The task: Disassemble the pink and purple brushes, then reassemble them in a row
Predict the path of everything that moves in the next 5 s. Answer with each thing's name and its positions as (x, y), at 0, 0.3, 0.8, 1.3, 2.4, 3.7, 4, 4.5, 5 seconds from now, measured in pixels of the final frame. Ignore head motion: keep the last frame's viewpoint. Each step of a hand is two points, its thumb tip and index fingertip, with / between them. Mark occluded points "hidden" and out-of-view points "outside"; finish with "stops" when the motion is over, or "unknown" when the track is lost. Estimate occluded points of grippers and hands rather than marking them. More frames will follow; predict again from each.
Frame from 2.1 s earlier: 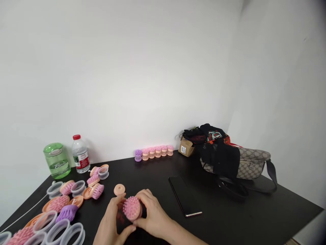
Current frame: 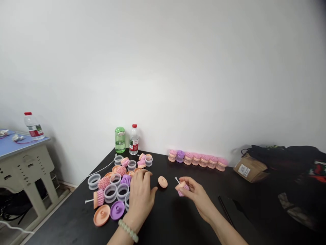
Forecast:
pink brush head: (182, 188) (195, 201) (199, 196) (190, 209) (189, 215) (191, 209) (189, 213) (186, 206) (148, 172)
clear plastic brush body: (127, 201) (142, 201) (168, 199) (176, 206) (177, 210) (180, 206) (178, 215) (182, 209) (154, 178)
left hand: (151, 186)/(153, 177) (139, 211)/(138, 187) (170, 205)/(171, 182) (183, 216)/(180, 200) (181, 199)/(182, 204) (186, 213)/(180, 198) (182, 220)/(182, 208) (177, 209)/(183, 197) (154, 174)/(150, 174)
right hand: (178, 185)/(178, 180) (192, 199)/(188, 188) (199, 201)/(198, 184) (191, 214)/(185, 198) (189, 224)/(187, 201) (189, 218)/(192, 195) (184, 213)/(187, 197) (188, 199)/(184, 201) (165, 193)/(166, 179)

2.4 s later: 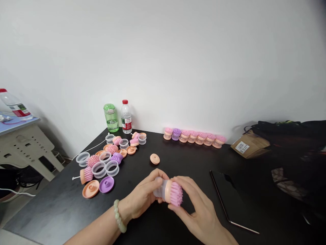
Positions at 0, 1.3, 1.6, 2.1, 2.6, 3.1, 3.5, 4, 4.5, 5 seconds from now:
pink brush head: (174, 193) (177, 187) (175, 189) (173, 183) (135, 151) (141, 159) (149, 170) (150, 173) (150, 175) (150, 176)
clear plastic brush body: (160, 189) (164, 186) (163, 192) (167, 186) (141, 157) (149, 164) (158, 173) (160, 177) (161, 180) (160, 181)
peach round cap: (155, 159) (155, 159) (155, 159) (155, 159) (155, 159) (161, 167) (166, 174) (168, 181) (168, 183) (168, 184)
left hand: (166, 179)/(168, 182) (170, 192)/(167, 176) (167, 195)/(168, 186) (164, 185)/(170, 175) (140, 153)/(137, 153) (149, 164)/(143, 156) (158, 176)/(155, 167) (160, 185)/(153, 174) (164, 191)/(152, 175) (163, 188)/(153, 179)
right hand: (173, 200)/(173, 181) (175, 194)/(181, 173) (171, 189)/(175, 174) (175, 177)/(173, 178) (155, 169)/(157, 157) (160, 169)/(158, 158) (164, 180)/(166, 168) (164, 188)/(168, 172) (164, 192)/(168, 174) (167, 190)/(166, 178)

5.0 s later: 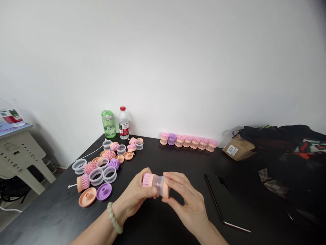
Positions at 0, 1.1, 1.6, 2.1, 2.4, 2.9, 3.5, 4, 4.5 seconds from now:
pink brush head: (148, 180) (150, 181) (153, 185) (149, 177) (148, 179) (152, 185) (149, 178) (149, 178) (151, 179)
clear plastic brush body: (158, 184) (160, 186) (164, 190) (159, 180) (159, 182) (164, 188) (159, 181) (159, 180) (161, 182)
peach round cap: (166, 187) (167, 189) (171, 194) (166, 181) (166, 183) (170, 190) (166, 182) stops
left hand: (161, 190)/(151, 183) (161, 188)/(153, 183) (166, 207)/(158, 179) (163, 189)/(152, 177) (163, 194)/(153, 174) (166, 202)/(157, 179) (163, 191)/(153, 173) stops
right hand: (165, 193)/(164, 180) (164, 200)/(166, 180) (167, 180)/(168, 194) (164, 191)/(164, 169) (161, 192)/(161, 179) (168, 181)/(163, 189) (165, 187)/(163, 170) (169, 183)/(166, 169) (162, 187)/(161, 173)

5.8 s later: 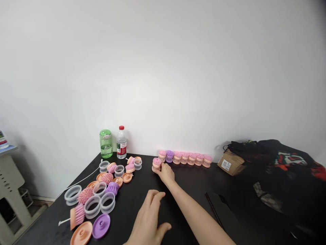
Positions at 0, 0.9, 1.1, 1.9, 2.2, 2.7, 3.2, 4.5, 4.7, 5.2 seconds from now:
pink brush head: (157, 163) (155, 152) stops
clear plastic brush body: (156, 167) (155, 157) stops
peach round cap: (156, 170) (154, 159) stops
clear plastic brush body: (138, 164) (138, 164) (138, 164) (138, 164) (138, 164) (138, 164) (162, 202) (165, 216) (165, 216) (163, 221)
pink brush head: (130, 168) (130, 168) (130, 168) (130, 168) (135, 176) (171, 180) (184, 200) (184, 212) (185, 212) (183, 217)
left hand: (161, 227)/(166, 197) (165, 228)/(169, 199) (163, 227)/(168, 198) (156, 213)/(160, 208) (152, 212)/(157, 207) (156, 215)/(162, 199) (160, 211)/(158, 203) (178, 227)/(173, 208) (177, 227)/(172, 206) (173, 215)/(172, 214)
right hand: (155, 169)/(159, 167) (138, 166)/(128, 161) (138, 169)/(130, 166) (143, 181)/(137, 169) (133, 180)/(132, 173) (167, 182)/(168, 170) (179, 207)/(177, 190) (177, 228)/(177, 200) (179, 227)/(179, 202) (186, 225)/(176, 221)

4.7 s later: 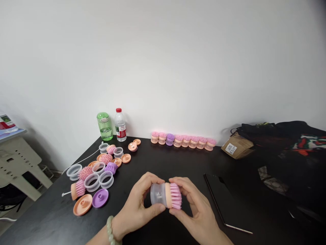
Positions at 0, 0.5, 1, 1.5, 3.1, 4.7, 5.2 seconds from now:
clear plastic brush body: (158, 195) (155, 199) (158, 196) (161, 190) (159, 194) (146, 177) (159, 186)
pink brush head: (173, 196) (168, 202) (171, 195) (174, 192) (170, 196) (110, 184) (147, 193)
peach round cap: (126, 159) (126, 159) (126, 159) (126, 159) (126, 159) hidden (167, 188)
left hand: (167, 206)/(165, 186) (163, 195)/(164, 194) (168, 217)/(163, 182) (160, 206)/(160, 174) (167, 207)/(158, 187) (145, 186)/(141, 166) (160, 195)/(152, 177)
right hand: (170, 205)/(171, 183) (177, 204)/(164, 202) (167, 205)/(169, 186) (169, 201)/(172, 183) (170, 201)/(170, 184) (145, 177)/(144, 169) (166, 198)/(163, 179)

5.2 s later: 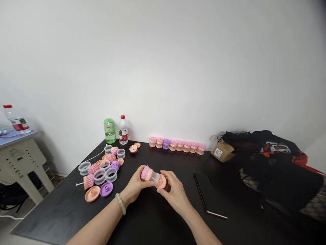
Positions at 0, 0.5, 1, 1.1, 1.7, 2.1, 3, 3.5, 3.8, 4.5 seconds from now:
left hand: (156, 184)/(150, 171) (155, 183)/(150, 173) (156, 181)/(152, 174) (155, 180)/(152, 174) (157, 181)/(155, 176) (157, 182)/(157, 179) (156, 183)/(149, 174) (158, 190)/(152, 174) (159, 189)/(153, 174) (156, 180)/(152, 172)
right hand: (161, 189)/(159, 173) (159, 186)/(160, 174) (157, 186)/(159, 173) (157, 186)/(159, 173) (157, 187)/(158, 173) (158, 187)/(158, 174) (158, 185)/(161, 168) (159, 181)/(155, 184) (161, 177)/(156, 183) (160, 183)/(159, 171)

